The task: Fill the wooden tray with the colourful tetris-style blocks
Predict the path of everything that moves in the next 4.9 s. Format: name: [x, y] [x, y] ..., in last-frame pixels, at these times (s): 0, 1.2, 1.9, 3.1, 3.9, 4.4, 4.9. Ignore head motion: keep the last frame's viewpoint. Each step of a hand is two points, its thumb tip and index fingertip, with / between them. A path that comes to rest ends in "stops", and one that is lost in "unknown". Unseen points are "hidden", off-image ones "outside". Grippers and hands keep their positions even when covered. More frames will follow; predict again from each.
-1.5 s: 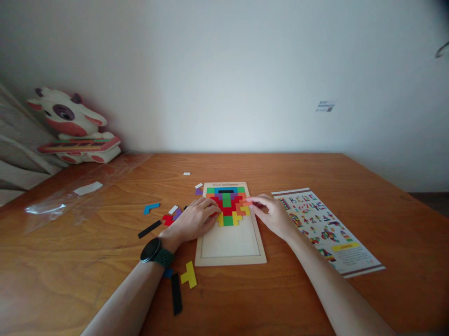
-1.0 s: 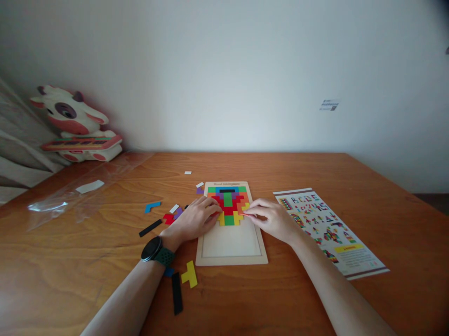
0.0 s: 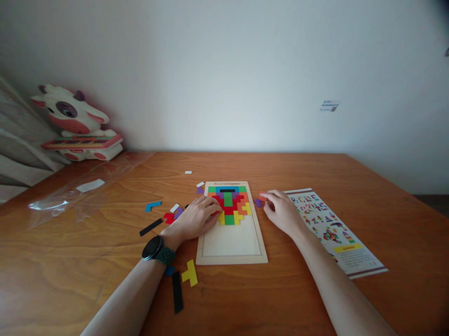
purple T-shaped block: [259, 203] [259, 197] [250, 220] stops
left hand: [217, 215]/[222, 213] [217, 214]/[222, 213] [217, 215]/[223, 213] [217, 214]/[223, 213] [201, 198]/[207, 193] [198, 198]/[200, 196] [200, 197]/[201, 198]
right hand: [267, 202]/[258, 196] [260, 196]/[257, 197] [248, 223]/[243, 222] [248, 220]/[246, 217] [249, 211]/[250, 218] stops

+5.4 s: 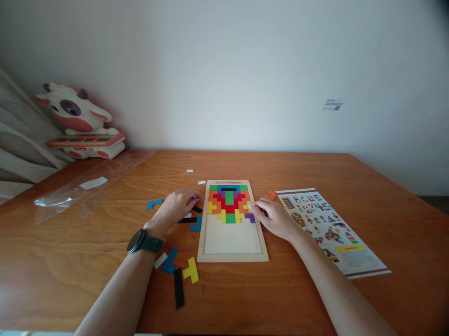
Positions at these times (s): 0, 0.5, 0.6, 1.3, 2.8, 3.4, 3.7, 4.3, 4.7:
purple T-shaped block: [194, 197] [193, 198] [193, 198] [195, 199] [201, 202] [207, 211] [209, 218] stops
left hand: [197, 198]/[200, 200] [199, 199]/[199, 197] [199, 200]/[199, 197] [199, 201]/[200, 200] [201, 204]/[205, 202] [209, 214]/[209, 209] [212, 215]/[212, 217] [213, 220]/[207, 215] [214, 220]/[207, 215]

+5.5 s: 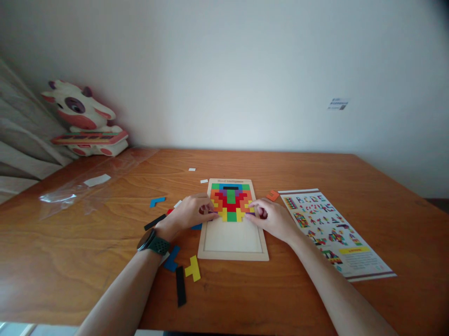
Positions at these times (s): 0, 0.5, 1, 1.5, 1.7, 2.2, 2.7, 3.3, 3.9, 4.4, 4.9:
black straight bar block: hidden [196, 202] [196, 202] [197, 203] [198, 202] [209, 204] [211, 206] [189, 201] [185, 210] hidden hidden
blue L-shaped block: [197, 227] [197, 227] [197, 227] [197, 227] [197, 227] [197, 227] [197, 227] [197, 227] [197, 227] [197, 227] [194, 215]
left hand: [218, 214]/[211, 214] [190, 184]/[186, 186] [189, 215]/[189, 202] [197, 205]/[192, 207] [196, 205]/[191, 207] [207, 207]/[207, 205] [207, 205]/[207, 205] [189, 199]/[191, 200] [188, 206]/[179, 206] [199, 232]/[202, 215] [203, 219]/[201, 217]
right hand: [248, 214]/[250, 210] [267, 198]/[267, 195] [268, 199]/[268, 197] [268, 199]/[268, 196] [268, 198]/[268, 196] [263, 197]/[263, 194] [260, 199]/[259, 197] [266, 197]/[267, 195] stops

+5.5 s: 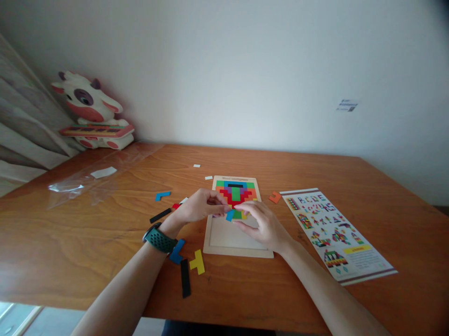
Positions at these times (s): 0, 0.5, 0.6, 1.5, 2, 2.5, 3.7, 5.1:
blue L-shaped block: [230, 214] [233, 208] [231, 208] [214, 222] [209, 231] [211, 239] [222, 226] [221, 222]
left hand: [231, 212]/[227, 210] [232, 211]/[231, 206] [232, 212]/[232, 204] [226, 206]/[221, 204] [215, 201]/[211, 206] [216, 200]/[212, 205] [223, 224]/[217, 225] [212, 190]/[206, 196]
right hand: [237, 222]/[235, 209] [234, 219]/[235, 210] [235, 216]/[235, 209] [223, 227]/[223, 215] [209, 251]/[207, 233] [216, 246]/[209, 246] [226, 228]/[221, 225] [219, 234]/[219, 225]

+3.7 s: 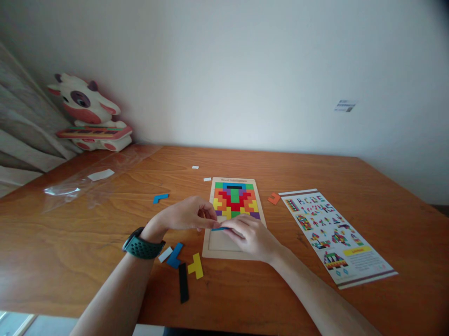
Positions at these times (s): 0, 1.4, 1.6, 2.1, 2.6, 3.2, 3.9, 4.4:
blue L-shaped block: [160, 198] [160, 198] [160, 198] [160, 198] [169, 195] [179, 193] [179, 196] [184, 194]
left hand: [221, 227]/[216, 228] [210, 192]/[205, 198] [209, 190]/[203, 197] [205, 188]/[200, 194] unknown
right hand: [224, 231]/[220, 228] [218, 237]/[218, 228] [220, 234]/[218, 225] [222, 230]/[220, 218] [240, 212]/[236, 205] [252, 204]/[249, 199] stops

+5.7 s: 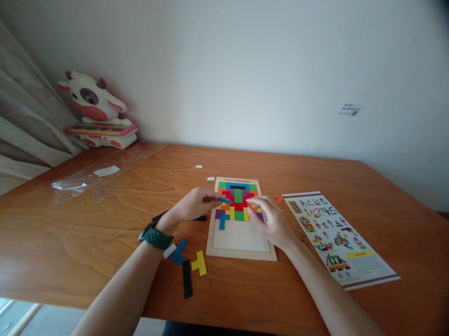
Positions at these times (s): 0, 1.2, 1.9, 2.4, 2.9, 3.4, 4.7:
blue L-shaped block: [224, 200] [260, 214] [257, 223] stops
left hand: [224, 204]/[224, 205] [230, 210]/[234, 205] [230, 211]/[234, 206] [231, 210]/[235, 206] [230, 208]/[233, 207] [195, 209]/[190, 204] [222, 226]/[216, 230]
right hand: [251, 209]/[247, 202] [260, 208]/[258, 208] [256, 235]/[257, 219] [256, 231]/[258, 223] [255, 216]/[258, 219] [255, 211]/[255, 210] [258, 206]/[259, 210]

